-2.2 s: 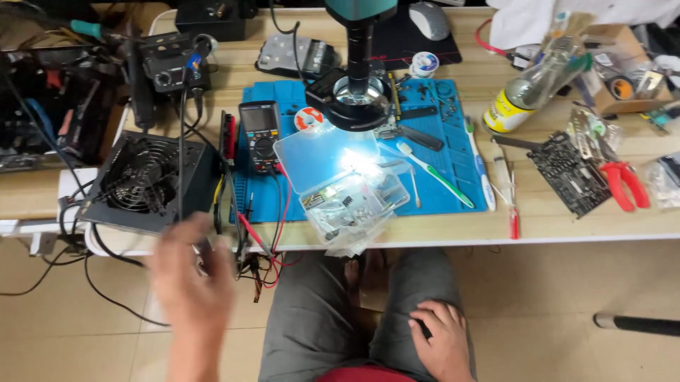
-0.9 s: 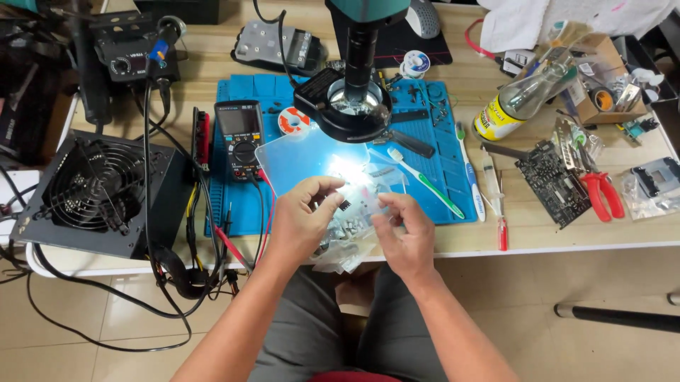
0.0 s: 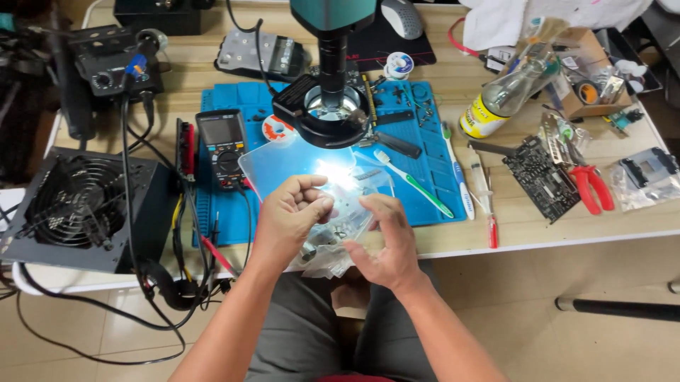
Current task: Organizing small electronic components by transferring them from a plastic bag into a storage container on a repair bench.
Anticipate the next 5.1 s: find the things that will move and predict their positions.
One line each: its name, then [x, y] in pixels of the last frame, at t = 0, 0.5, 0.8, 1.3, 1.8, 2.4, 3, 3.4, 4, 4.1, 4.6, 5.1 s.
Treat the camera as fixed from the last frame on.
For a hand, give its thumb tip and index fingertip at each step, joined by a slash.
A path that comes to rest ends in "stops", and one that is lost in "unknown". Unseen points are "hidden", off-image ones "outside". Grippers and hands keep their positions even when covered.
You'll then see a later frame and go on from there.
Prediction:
small clear zip bag with red stripe: [348, 207] [350, 207] [355, 205] [357, 210] [364, 215] [367, 215] [371, 206] [415, 185] stops
clear zip bag with black chip: [327, 212] [330, 212] [339, 217] [342, 221] [348, 223] [350, 223] [326, 208] [319, 212] [335, 220] [337, 227] [348, 243] [353, 251]
left hand: [328, 201]/[324, 178] [331, 203]/[326, 179] [345, 202]/[341, 188] [351, 206]/[347, 193] [365, 212]/[365, 199] [355, 208]/[364, 198] [302, 192]/[312, 182] [304, 203]/[309, 191] [320, 208]/[324, 202] [323, 212]/[327, 199] [320, 237]/[330, 215] [318, 238]/[338, 229]
right hand: [342, 242]/[360, 200] [377, 216]/[380, 209] [369, 219]/[376, 217] [369, 219]/[370, 216] [376, 211]/[378, 212] [380, 213]/[382, 216] [388, 205]/[387, 210] [432, 190]/[432, 193] [353, 232]/[345, 211] [358, 227]/[349, 222] [382, 237]/[367, 235] [382, 253]/[381, 253]

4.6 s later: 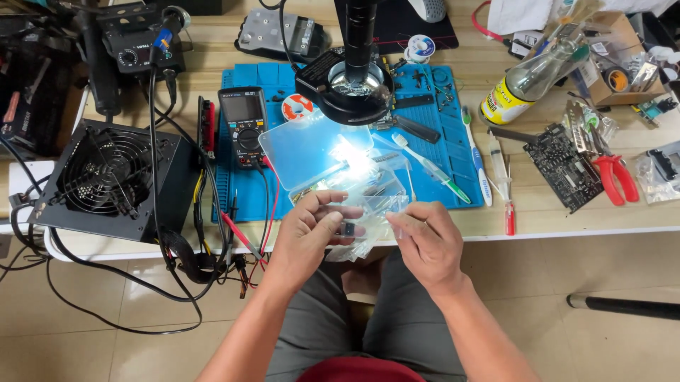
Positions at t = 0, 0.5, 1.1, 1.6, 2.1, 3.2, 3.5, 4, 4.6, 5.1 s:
clear zip bag with black chip: [365, 221] [370, 229] [383, 248] [385, 252] [389, 254] [385, 288] [382, 287] [368, 284] [376, 191] [372, 191]
clear zip bag with small round parts: [353, 247] [353, 247] [353, 247] [353, 247] [353, 247] [353, 247] [353, 247] [353, 247] [363, 240] [363, 237]
left hand: [338, 214]/[347, 194] [336, 214]/[356, 207] [360, 248]/[373, 242] [369, 245]/[374, 256] [377, 245]/[382, 239] [377, 289]/[387, 288] [369, 292]/[379, 287] [367, 284]/[364, 291] [363, 266]/[362, 243] [355, 246]/[358, 248]
right hand: [400, 216]/[385, 213] [399, 232]/[398, 231] [410, 232]/[404, 221] [395, 246]/[397, 233] [401, 247]/[399, 230] [396, 285]/[391, 285] [390, 288]/[383, 288] [372, 290]/[371, 281] [386, 191]/[385, 194] [399, 214]/[384, 196]

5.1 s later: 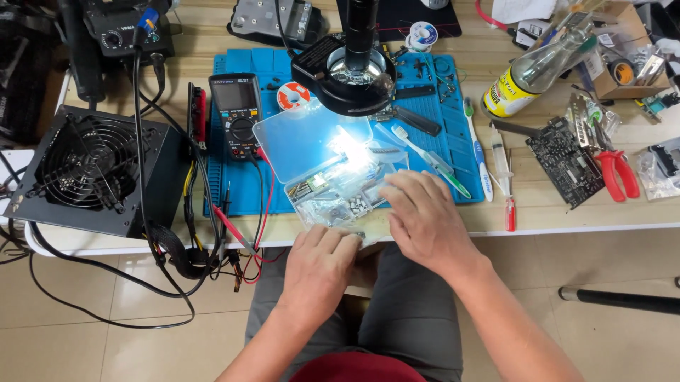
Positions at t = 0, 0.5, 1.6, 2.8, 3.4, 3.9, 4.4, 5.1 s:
clear zip bag with small round parts: [359, 235] [359, 254] [368, 266] [385, 195] [374, 192] [376, 186] [374, 193] [372, 203]
left hand: [352, 243]/[354, 246] [357, 245]/[353, 235] [355, 264]/[356, 273] [333, 221]/[329, 207] [373, 222]/[377, 200] [381, 231]/[378, 194] [374, 213]/[358, 175] [352, 189]/[344, 193]
right hand: [396, 211]/[381, 192] [379, 245]/[377, 236] [373, 268]/[373, 245] [400, 195]/[394, 195] [386, 193]/[379, 194] [392, 154]/[386, 152] [366, 184]/[369, 193] [344, 172]/[344, 142]

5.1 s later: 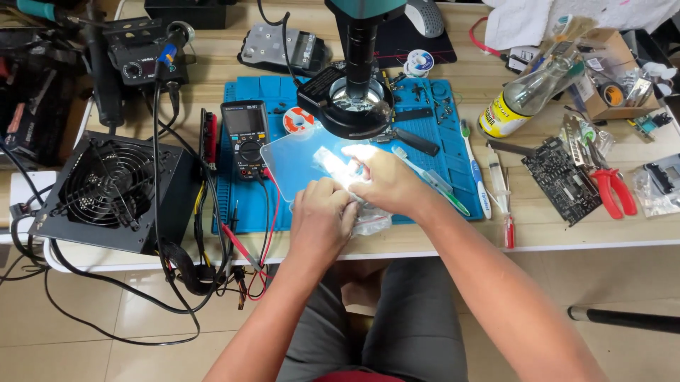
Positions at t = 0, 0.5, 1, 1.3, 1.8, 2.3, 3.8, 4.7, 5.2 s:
clear plastic hinged storage box: [327, 178] [327, 178] [327, 178] [327, 178] [327, 178] [327, 178] [356, 202] [363, 197] [359, 219]
left hand: [355, 205]/[348, 209] [355, 204]/[345, 205] [380, 237]/[370, 207] [371, 209]/[362, 196] [360, 208]/[367, 193] [370, 210]/[368, 193] [339, 215]/[340, 197] [357, 217]/[345, 181] [362, 203]/[336, 177]
right hand: [348, 189]/[347, 160] [373, 165]/[366, 164] [376, 183]/[373, 197] [389, 219]/[377, 209] [376, 210]/[378, 210] [380, 223]/[373, 212] [386, 230]/[368, 201] [385, 239]/[381, 212] [379, 246]/[386, 217]

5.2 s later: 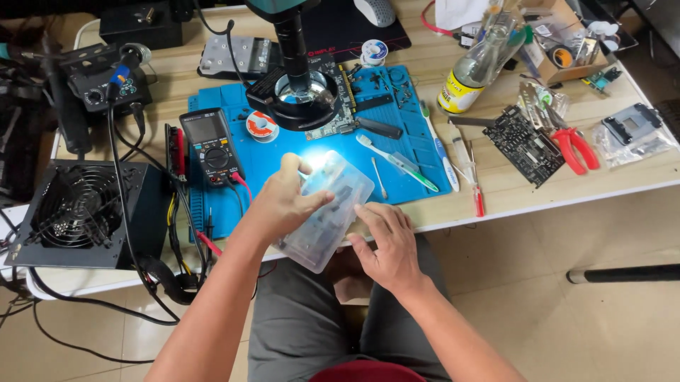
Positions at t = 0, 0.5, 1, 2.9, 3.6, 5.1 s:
clear plastic hinged storage box: [325, 212] [354, 290] [390, 362] hidden hidden hidden
small clear zip bag with red stripe: [405, 164] [405, 164] [405, 164] [405, 164] [397, 158] [323, 177]
left hand: [331, 197]/[304, 176] [349, 269]/[333, 250] [396, 314]/[380, 317] [317, 319]/[318, 313] [310, 208]/[306, 192] [318, 180]/[310, 179]
right hand: [349, 236]/[354, 207] [388, 310]/[372, 280] [425, 374]/[403, 343] [621, 236]/[616, 234] [410, 160]/[411, 157] [331, 171]/[334, 181]

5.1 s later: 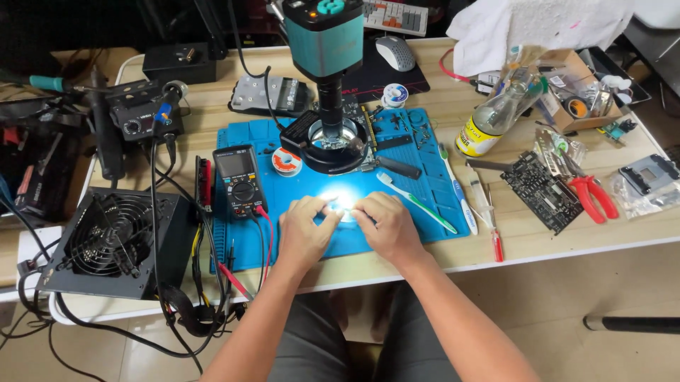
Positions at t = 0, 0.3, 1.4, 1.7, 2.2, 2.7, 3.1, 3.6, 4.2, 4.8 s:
left hand: [340, 214]/[332, 212] [338, 213]/[335, 218] [337, 213]/[333, 221] [337, 212]/[331, 221] [327, 212]/[328, 216] [338, 217]/[340, 194] [345, 220]/[346, 217] [340, 213]/[332, 208] [341, 215]/[340, 213] [339, 218]/[338, 225]
right hand: [354, 207]/[357, 217] [356, 208]/[356, 212] [354, 207]/[361, 216] [357, 204]/[361, 217] [347, 224]/[346, 218] [355, 215]/[349, 215] [354, 214]/[349, 215] [358, 208]/[357, 213] [351, 208]/[349, 210] [357, 203]/[354, 208]

